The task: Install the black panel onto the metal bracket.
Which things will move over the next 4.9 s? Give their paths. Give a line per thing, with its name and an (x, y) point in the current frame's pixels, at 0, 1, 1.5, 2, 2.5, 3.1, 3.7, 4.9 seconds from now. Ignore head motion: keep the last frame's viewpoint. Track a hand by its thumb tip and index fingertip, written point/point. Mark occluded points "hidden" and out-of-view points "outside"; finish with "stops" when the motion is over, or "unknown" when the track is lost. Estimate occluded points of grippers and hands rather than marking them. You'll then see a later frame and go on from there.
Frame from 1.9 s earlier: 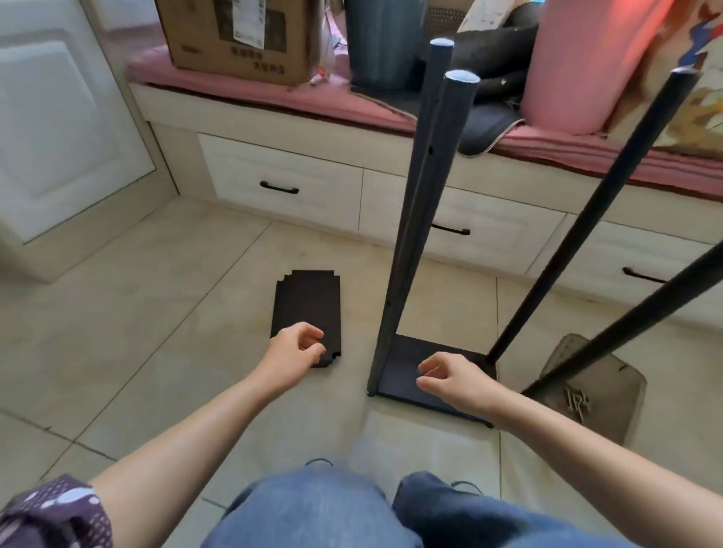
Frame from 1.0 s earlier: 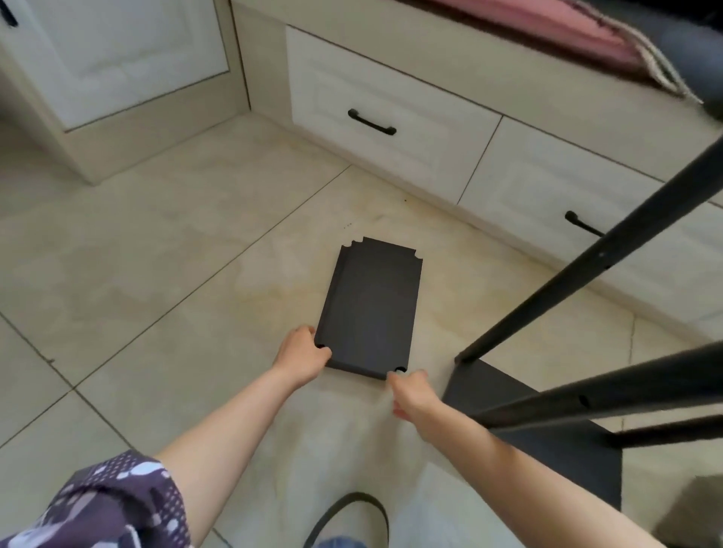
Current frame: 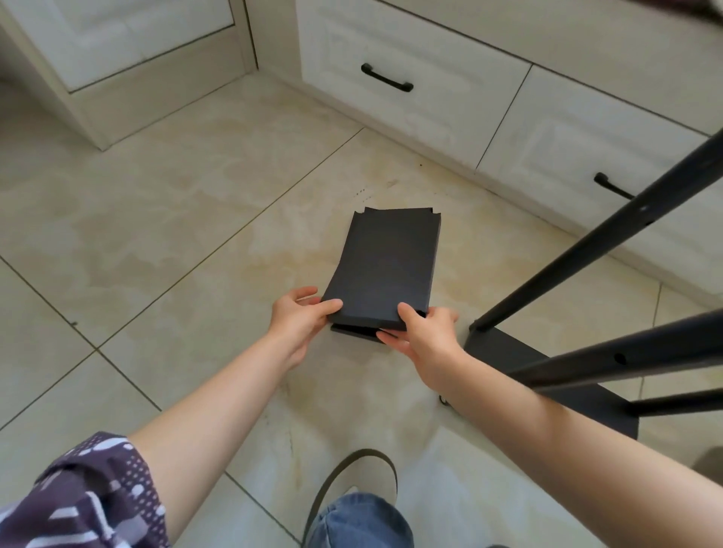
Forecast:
black notched shelf panel: (386, 268) (383, 263) (441, 174) hidden hidden hidden hidden hidden
left hand: (338, 305)/(318, 292) (338, 247)/(338, 251) (153, 74)/(221, 106) unknown
right hand: (398, 308)/(416, 306) (478, 329)/(473, 318) unknown

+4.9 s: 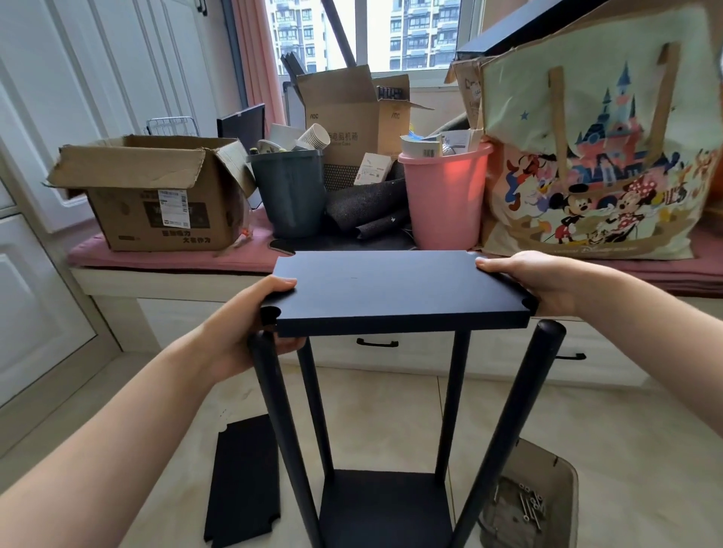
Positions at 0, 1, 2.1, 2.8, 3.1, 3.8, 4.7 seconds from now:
black notched shelf panel: (391, 287) (398, 299) (394, 301) (394, 312) (392, 317) (395, 320) (394, 326)
left hand: (300, 285)/(308, 297) (301, 287)/(311, 296) (287, 291)/(303, 303) (291, 302)/(307, 311) (290, 301)/(306, 313) (289, 302)/(307, 313) (294, 308)/(306, 317)
right hand: (471, 266)/(472, 282) (493, 282)/(484, 292) (495, 300)/(485, 309) (493, 309)/(488, 322) (494, 315)/(487, 328) (535, 288)/(490, 334) (513, 341)/(516, 344)

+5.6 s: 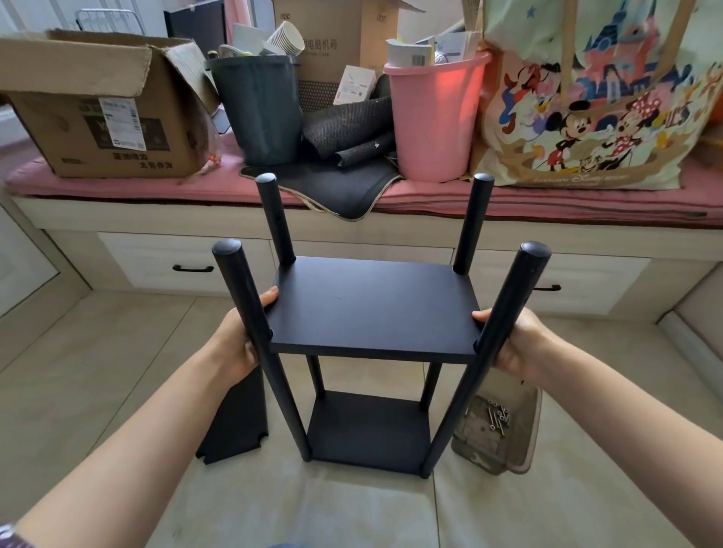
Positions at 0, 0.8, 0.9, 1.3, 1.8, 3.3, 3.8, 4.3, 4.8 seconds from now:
black notched shelf panel: (375, 305) (373, 305) (373, 305) (374, 304) (374, 303) (371, 342) (370, 345) (372, 349) (371, 357)
left hand: (278, 290)/(292, 299) (275, 289)/(290, 298) (279, 288)/(291, 302) (283, 289)/(294, 303) (285, 290)/(296, 307) (295, 332)/(306, 341) (294, 334)/(304, 343) (296, 339)/(305, 349) (294, 347)/(302, 355)
right hand: (476, 316)/(472, 318) (469, 317)/(471, 317) (470, 319)/(474, 319) (470, 320)/(477, 320) (466, 312)/(469, 319) (451, 357)/(450, 364) (452, 357)/(450, 364) (454, 357)/(450, 364) (449, 365)/(447, 372)

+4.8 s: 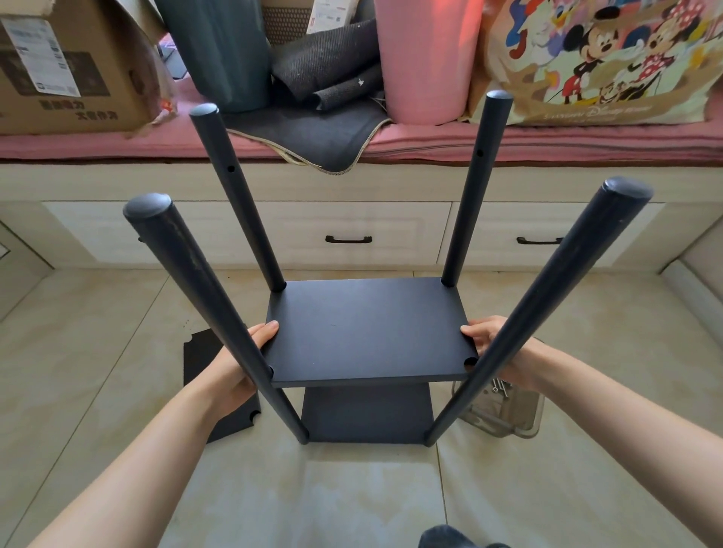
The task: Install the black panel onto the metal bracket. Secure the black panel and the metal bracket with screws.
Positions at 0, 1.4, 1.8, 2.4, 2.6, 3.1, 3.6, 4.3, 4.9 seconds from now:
black notched shelf panel: (367, 328) (353, 306) (348, 314) (346, 318) (348, 317) (354, 315) (366, 313) (376, 307) (375, 309)
black four-post metal rack frame: (367, 332) (347, 332) (343, 346) (341, 347) (344, 346) (354, 344) (378, 339) (394, 333) (394, 338)
translucent plastic hardware box: (499, 393) (499, 393) (499, 393) (499, 393) (499, 393) (499, 393) (499, 393) (493, 394) (478, 444)
left hand: (277, 323)/(289, 330) (284, 346)/(294, 347) (301, 355)/(306, 350) (350, 377)/(347, 360) (361, 375)/(361, 357) (381, 374)/(382, 357) (396, 372)/(403, 358) (409, 364)/(406, 347) (406, 363)/(407, 353)
right hand: (455, 332)/(454, 340) (350, 404)/(372, 337) (317, 399)/(356, 334) (378, 384)/(366, 362) (391, 381)/(379, 362) (403, 381)/(393, 363) (472, 398)/(473, 375) (473, 432)/(452, 430) (466, 500)/(464, 510)

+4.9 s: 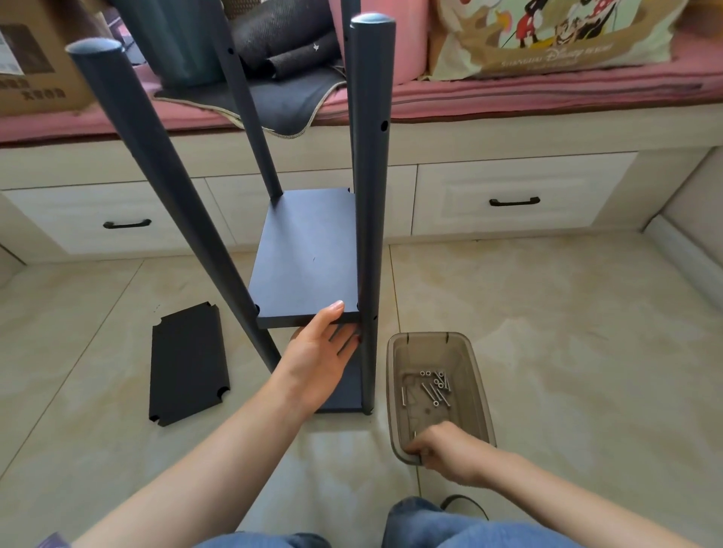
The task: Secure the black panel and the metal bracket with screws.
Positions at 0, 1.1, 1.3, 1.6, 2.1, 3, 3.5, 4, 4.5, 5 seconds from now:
long silver screw: hidden hidden (404, 397) (422, 354) (383, 332) (378, 332) (373, 330) (368, 328) stops
left hand: (345, 305)/(351, 299) (337, 301)/(349, 295) (338, 302)/(343, 291) (337, 304)/(335, 290) (334, 306)/(332, 294) (329, 305)/(327, 292) stops
right hand: (429, 455)/(427, 466) (402, 407)/(409, 408) (409, 404)/(411, 412) (422, 372)/(418, 367) (390, 342)/(382, 334) (387, 340)/(377, 336) (381, 332)/(371, 331) (372, 332)/(365, 330) stops

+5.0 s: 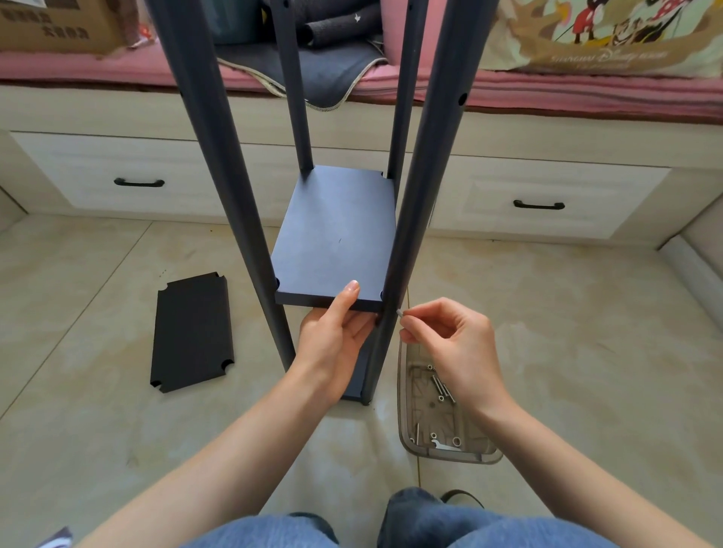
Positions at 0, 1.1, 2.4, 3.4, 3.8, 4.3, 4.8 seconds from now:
black notched shelf panel: (339, 233) (327, 233) (313, 229) (314, 224) (318, 228) stops
black four-post metal rack frame: (339, 246) (329, 247) (315, 244) (317, 239) (323, 242) stops
long silver screw: (400, 312) (381, 316) hidden hidden hidden hidden hidden
left hand: (358, 287)/(362, 278) (346, 294)/(348, 282) (358, 315)/(352, 285) (357, 317)/(361, 261) stops
right hand: (405, 318)/(405, 321) (384, 316)/(385, 313) (371, 277)/(373, 261) (399, 281)/(390, 284) (436, 402)/(430, 400) (415, 437)/(412, 432) (419, 433)/(413, 419)

